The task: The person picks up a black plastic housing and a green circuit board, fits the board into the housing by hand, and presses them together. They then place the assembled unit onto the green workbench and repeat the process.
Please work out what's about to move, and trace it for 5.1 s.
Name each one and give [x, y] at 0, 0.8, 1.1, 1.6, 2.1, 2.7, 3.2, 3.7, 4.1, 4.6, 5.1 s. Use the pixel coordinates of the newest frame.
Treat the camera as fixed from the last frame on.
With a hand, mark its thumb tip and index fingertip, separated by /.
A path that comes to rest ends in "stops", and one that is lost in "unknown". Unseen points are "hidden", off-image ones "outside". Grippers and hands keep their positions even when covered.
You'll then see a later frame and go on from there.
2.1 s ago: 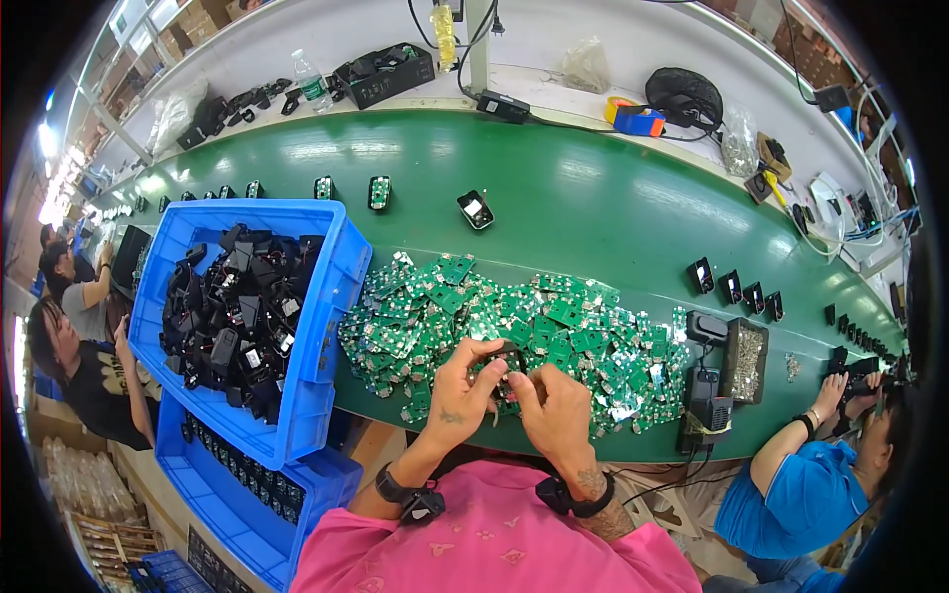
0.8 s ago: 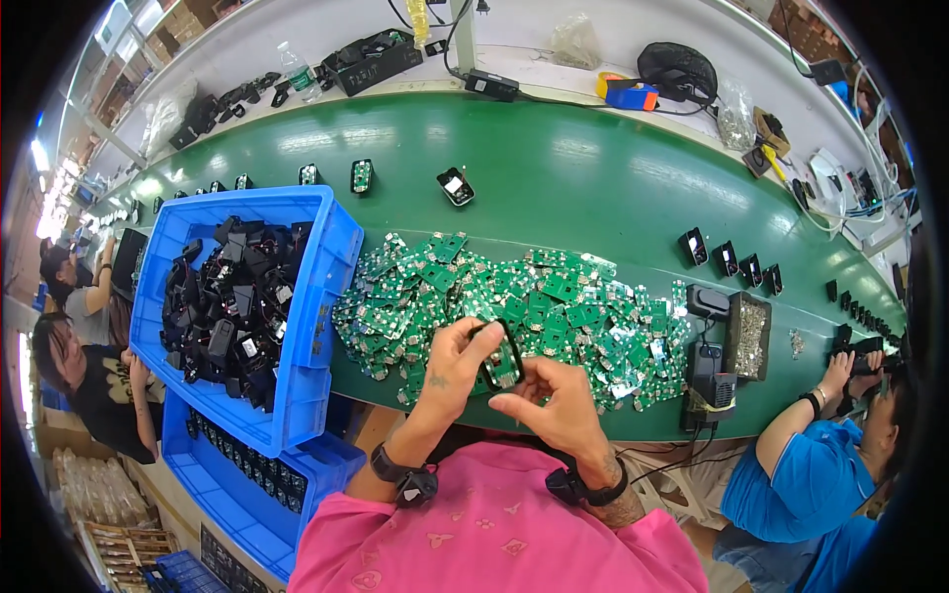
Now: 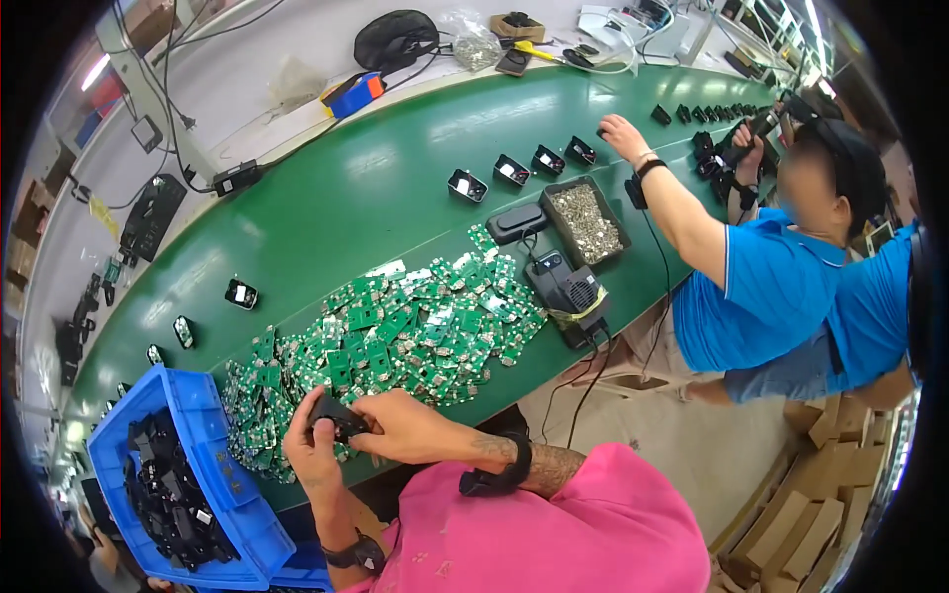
black plastic housing: [337, 417] [373, 395] [388, 394] [391, 395] [382, 401] [385, 408] [390, 412] [413, 448] [374, 397] [282, 279] [256, 272]
green circuit board: hidden [375, 398] [388, 396] [389, 395] [380, 405] [383, 407] [381, 404] [378, 401] [376, 399] [285, 280] [255, 271]
left hand: [321, 417]/[316, 394] [351, 375]/[362, 372] [351, 372]/[379, 399] [353, 362]/[383, 410] [383, 394]/[375, 356] [395, 401]/[374, 367] [396, 416]/[382, 373] [418, 455]/[393, 389] [355, 388]/[355, 366] [299, 302]/[266, 263] [253, 311]/[214, 282]
right hand: [350, 448]/[355, 428] [386, 431]/[399, 410] [393, 428]/[431, 413] [391, 431]/[436, 419] [406, 440]/[408, 415] [405, 433]/[388, 420] [406, 426]/[389, 402] [416, 438]/[396, 423] [385, 436]/[397, 415] [379, 407]/[374, 381] [410, 395]/[407, 376]

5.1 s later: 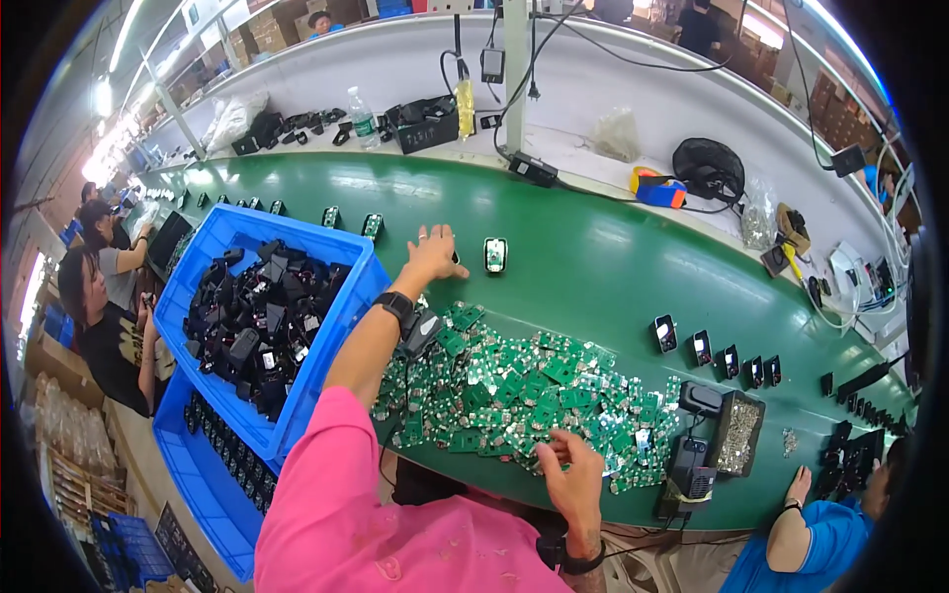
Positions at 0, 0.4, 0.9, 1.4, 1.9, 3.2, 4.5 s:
black plastic housing: [451, 255] [503, 298] [482, 452] [427, 434] [453, 427] [494, 420] [493, 410]
green circuit board: hidden hidden hidden hidden [518, 398] [492, 421] [491, 427]
left hand: [461, 276]/[449, 226] [510, 329]/[512, 281] [492, 476]/[500, 430] [439, 454]/[439, 411] [468, 434]/[466, 407] [493, 436]/[502, 399] [485, 430]/[499, 389]
right hand: [539, 449]/[549, 435] [543, 442]/[547, 428] [494, 444]/[501, 450] [501, 404]/[487, 383] [532, 410]/[531, 396] [500, 424]/[502, 416] [501, 443]/[505, 444]

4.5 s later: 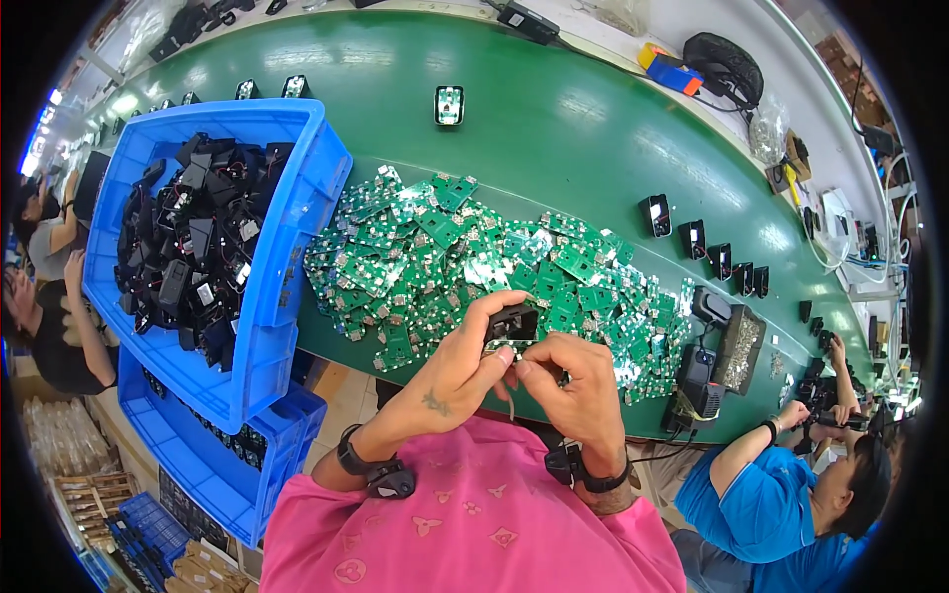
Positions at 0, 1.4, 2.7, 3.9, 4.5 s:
black plastic housing: [512, 325] [483, 323] [483, 310] [519, 326] [517, 329]
green circuit board: [509, 347] [484, 344] [479, 322] [518, 334] [517, 334]
left hand: [506, 354]/[519, 296] [488, 369]/[481, 292] [490, 320]/[479, 274] [498, 339]/[512, 284] [506, 313]/[512, 291]
right hand: [524, 368]/[528, 368] [513, 344]/[514, 341] [488, 356]/[497, 368] [532, 346]/[529, 363] [529, 345]/[540, 331]

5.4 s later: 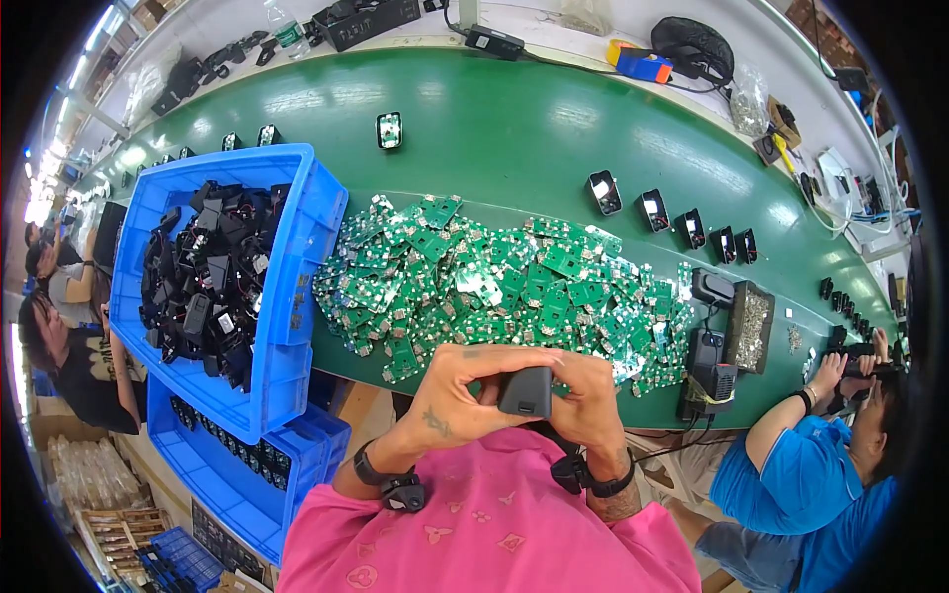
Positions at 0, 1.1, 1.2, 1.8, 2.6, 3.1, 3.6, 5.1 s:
black plastic housing: [526, 391] [531, 371] [535, 374] [553, 380] [543, 254] [465, 133] stops
green circuit board: hidden hidden hidden [556, 388] [544, 254] [469, 130] [461, 133] [461, 133]
black plastic housing: [603, 193] [603, 193] [603, 193] [603, 193] [603, 193] [603, 193] [611, 193] [508, 301]
left hand: [533, 415]/[548, 361] [533, 397]/[540, 328] [535, 404]/[543, 333] [549, 372]/[564, 336] [548, 277]/[538, 242] [471, 136]/[457, 117] [589, 206]/[580, 158] [516, 346]/[531, 320]
right hand: [536, 386]/[532, 357] [521, 408]/[531, 379] [524, 408]/[532, 379] [536, 407]/[546, 372] [605, 376]/[622, 317] unknown

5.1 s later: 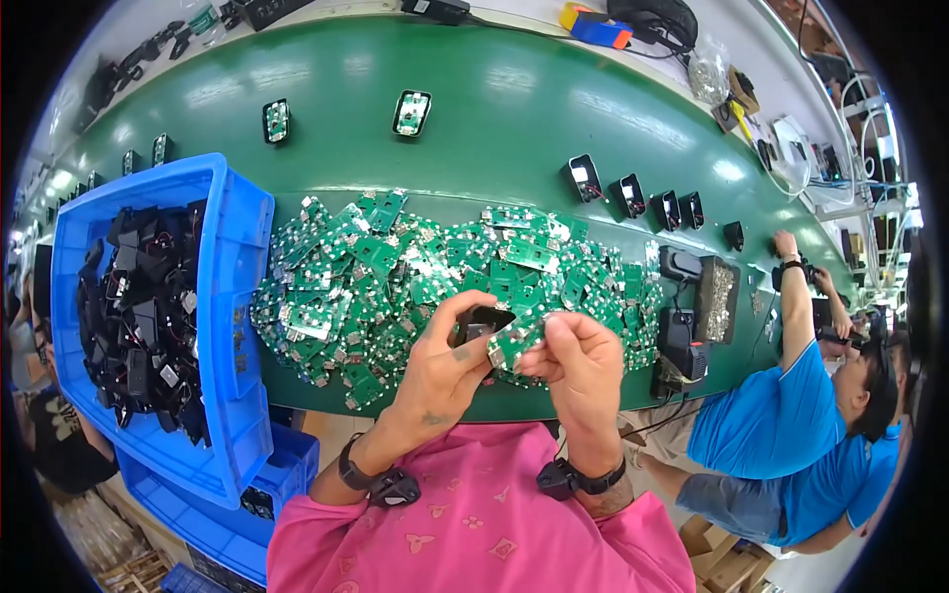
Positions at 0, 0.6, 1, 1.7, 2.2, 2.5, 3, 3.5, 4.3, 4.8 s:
black plastic housing: [483, 322] [500, 373] [512, 382] [516, 389] [527, 411] [520, 404] [499, 404] [503, 403] [527, 392] [499, 394]
green circuit board: [520, 337] [501, 381] [505, 391] [512, 403] [518, 426] [508, 431] [493, 417] [493, 409] [519, 402] [493, 396]
left hand: [490, 359]/[507, 332] [506, 419]/[492, 333] [499, 412]/[499, 348] [499, 416]/[497, 354] [501, 436]/[520, 377] [498, 437]/[522, 381] [492, 430]/[492, 379] [483, 416]/[489, 378] [491, 409]/[507, 367] [481, 389]/[478, 370]
right hand: [555, 318]/[540, 323] [523, 380]/[519, 388] [526, 395]/[531, 397] [528, 417]/[531, 415] [529, 439]/[533, 438] [523, 433]/[528, 433] [505, 414]/[512, 406] [506, 415]/[507, 415] [527, 406]/[533, 424] [498, 413]/[508, 389]

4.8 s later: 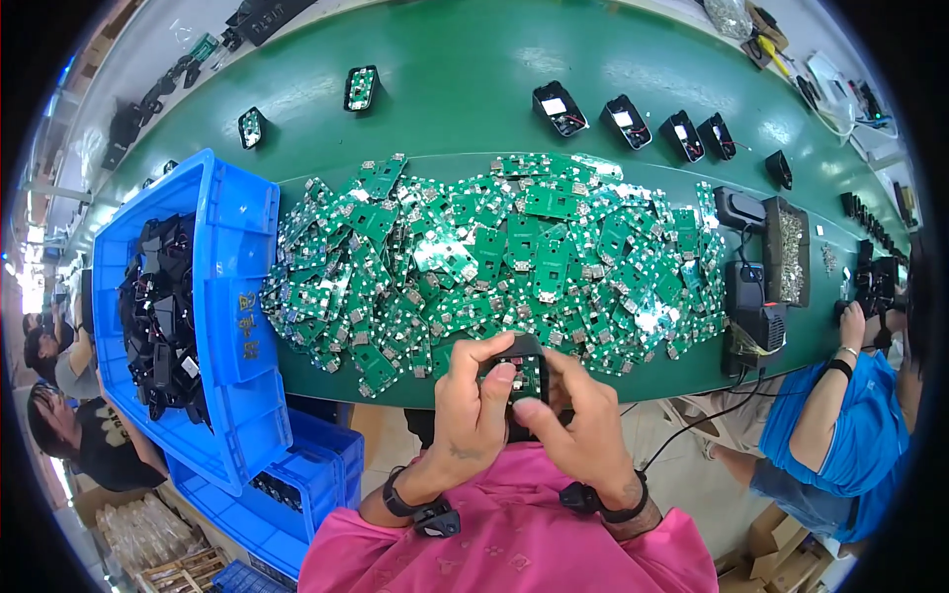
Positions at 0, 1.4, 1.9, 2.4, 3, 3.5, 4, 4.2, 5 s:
black plastic housing: [519, 372] [529, 393] [533, 394] [532, 385] [544, 393] [522, 320] [429, 88] [417, 92] [417, 92]
green circuit board: [520, 378] [532, 394] [529, 404] [530, 399] [525, 368] [521, 343] [423, 92] [421, 88] [404, 60]
black plastic housing: [559, 110] [559, 110] [559, 110] [559, 110] [559, 110] [559, 110] [559, 110] [559, 110] [513, 283]
left hand: [503, 369]/[502, 347] [513, 373]/[552, 362] [527, 398]/[523, 332] [538, 397]/[543, 346] [543, 414]/[565, 376] [567, 377]/[494, 251] [454, 106]/[413, 79] [450, 117]/[405, 72] [530, 314]/[532, 237]
right hand: [527, 399]/[540, 368] [538, 422]/[564, 420] [559, 439]/[555, 393] [536, 416]/[541, 375] [539, 400]/[533, 369] [519, 359]/[530, 324] [536, 362]/[545, 320] [580, 358]/[587, 325] [550, 225]/[552, 201]

